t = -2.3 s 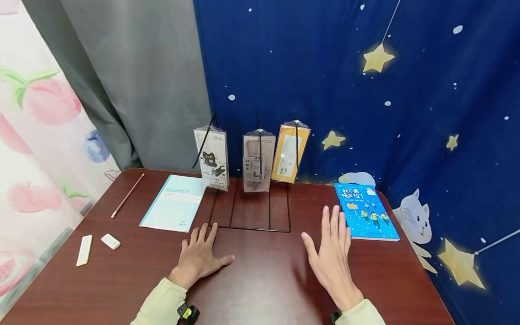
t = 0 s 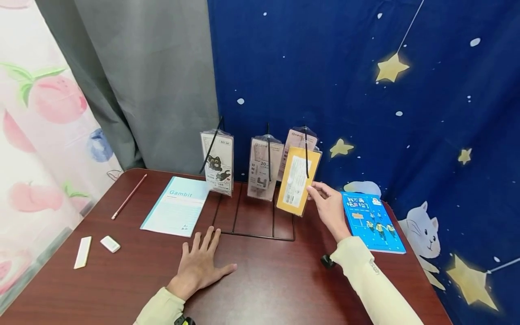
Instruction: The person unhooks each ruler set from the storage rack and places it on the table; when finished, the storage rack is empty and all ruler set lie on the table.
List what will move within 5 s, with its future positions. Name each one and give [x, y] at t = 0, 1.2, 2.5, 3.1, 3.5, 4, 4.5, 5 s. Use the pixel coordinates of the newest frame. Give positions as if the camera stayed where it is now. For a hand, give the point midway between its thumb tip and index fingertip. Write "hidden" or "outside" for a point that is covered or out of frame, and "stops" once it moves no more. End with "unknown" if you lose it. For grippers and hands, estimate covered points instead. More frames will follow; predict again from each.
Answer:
yellow ruler set pack: [297, 181] [310, 224] [397, 306] [405, 306] [389, 292] stops
right hand: [303, 186] [312, 229] [394, 301] [397, 305] [397, 296] [349, 229] [317, 181] [305, 158]

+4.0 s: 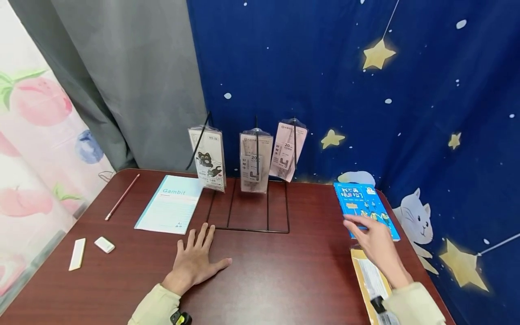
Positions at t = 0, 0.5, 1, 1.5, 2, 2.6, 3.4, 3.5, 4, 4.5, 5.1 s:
pink ruler set pack: [288, 152] [288, 152] [288, 152] [285, 152] [285, 161] [284, 174] [285, 196] [284, 198] [288, 213] [301, 239] [337, 279]
right hand: [341, 220] [308, 174] [296, 152] [295, 152] [297, 159] [297, 173] [299, 193] [299, 196] [303, 209] [316, 233] [349, 266]

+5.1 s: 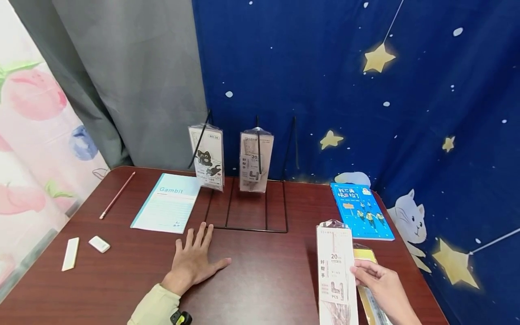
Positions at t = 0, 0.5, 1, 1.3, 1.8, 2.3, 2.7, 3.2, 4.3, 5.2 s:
pink ruler set pack: [336, 278] [337, 286] [337, 290] [337, 291] [326, 289] stops
grey ruler set pack with 20 cm label: [255, 162] [255, 162] [255, 162] [255, 162] [255, 162] [255, 162] [255, 162] [254, 164] [255, 190] [255, 219]
right hand: [346, 265] [346, 275] [345, 281] [346, 281] [310, 229] [272, 177] [263, 162] [262, 163] [264, 187] [268, 217]

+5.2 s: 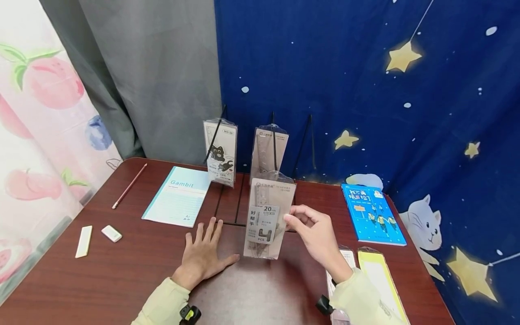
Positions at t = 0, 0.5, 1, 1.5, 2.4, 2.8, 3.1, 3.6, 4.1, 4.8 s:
grey ruler set pack with 20 cm label: [268, 218] [297, 263] [305, 280] [305, 286] stops
plain translucent ruler set pack: [269, 154] [269, 154] [269, 154] [269, 154] [269, 154] [269, 154] [269, 154] [266, 159] [267, 176] [270, 209]
right hand: [281, 217] [308, 251] [315, 267] [315, 273] [300, 219] [286, 175] [278, 157] [274, 162] [275, 178] [278, 212]

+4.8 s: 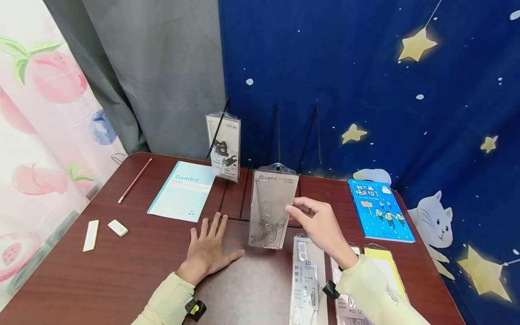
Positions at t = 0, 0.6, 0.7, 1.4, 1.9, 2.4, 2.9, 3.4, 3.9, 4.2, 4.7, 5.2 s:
plain translucent ruler set pack: [272, 209] [265, 253] [265, 258] [265, 278] stops
left hand: [229, 234] [228, 234] [228, 234] [229, 234] [229, 234] [229, 234] [228, 234] [224, 220] [202, 162] [207, 152] [211, 156] [209, 160]
right hand: [282, 209] [275, 248] [276, 253] [276, 264] [278, 262] [290, 229] [292, 213] stops

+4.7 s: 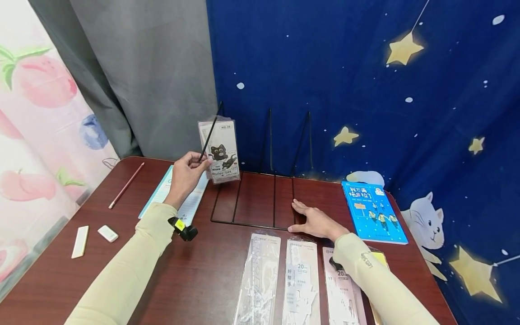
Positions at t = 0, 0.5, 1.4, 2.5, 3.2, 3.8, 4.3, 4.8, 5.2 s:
black cat ruler set pack: [220, 153] [219, 159] [207, 207] [214, 257] [212, 279] stops
left hand: [204, 160] [201, 164] [186, 210] [193, 254] [198, 271] [194, 271] [192, 204] [193, 161] [201, 149]

